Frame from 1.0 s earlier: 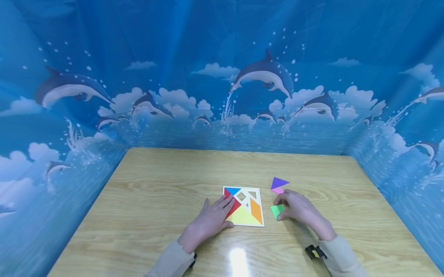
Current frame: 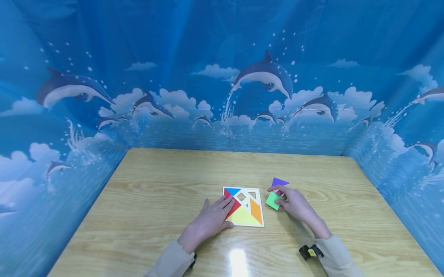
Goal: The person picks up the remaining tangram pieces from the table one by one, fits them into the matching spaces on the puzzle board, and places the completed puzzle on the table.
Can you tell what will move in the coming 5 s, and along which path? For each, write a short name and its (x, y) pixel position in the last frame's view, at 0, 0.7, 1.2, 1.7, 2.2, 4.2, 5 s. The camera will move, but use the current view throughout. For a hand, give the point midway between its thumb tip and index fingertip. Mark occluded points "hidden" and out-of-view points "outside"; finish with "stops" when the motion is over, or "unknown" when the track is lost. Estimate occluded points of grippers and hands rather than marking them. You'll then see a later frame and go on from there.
green square tangram piece: (274, 201) (252, 195) (243, 196) stops
small pink triangle tangram piece: (277, 192) (277, 192) (277, 192) (277, 192) (277, 192) (278, 192) (263, 190)
right hand: (271, 198) (253, 192) (244, 192) (242, 192) (242, 196) (282, 192) (264, 188)

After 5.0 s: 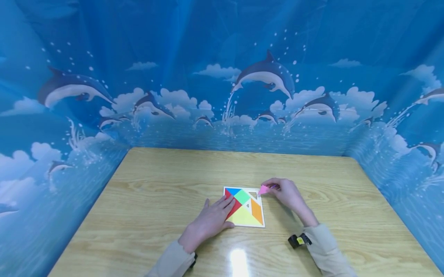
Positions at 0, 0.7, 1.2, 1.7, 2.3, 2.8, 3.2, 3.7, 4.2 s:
small pink triangle tangram piece: (264, 190) (252, 201) (249, 205) stops
right hand: (265, 189) (251, 197) (246, 201) (244, 200) (247, 195) (259, 185) (272, 180) (276, 181) (277, 183)

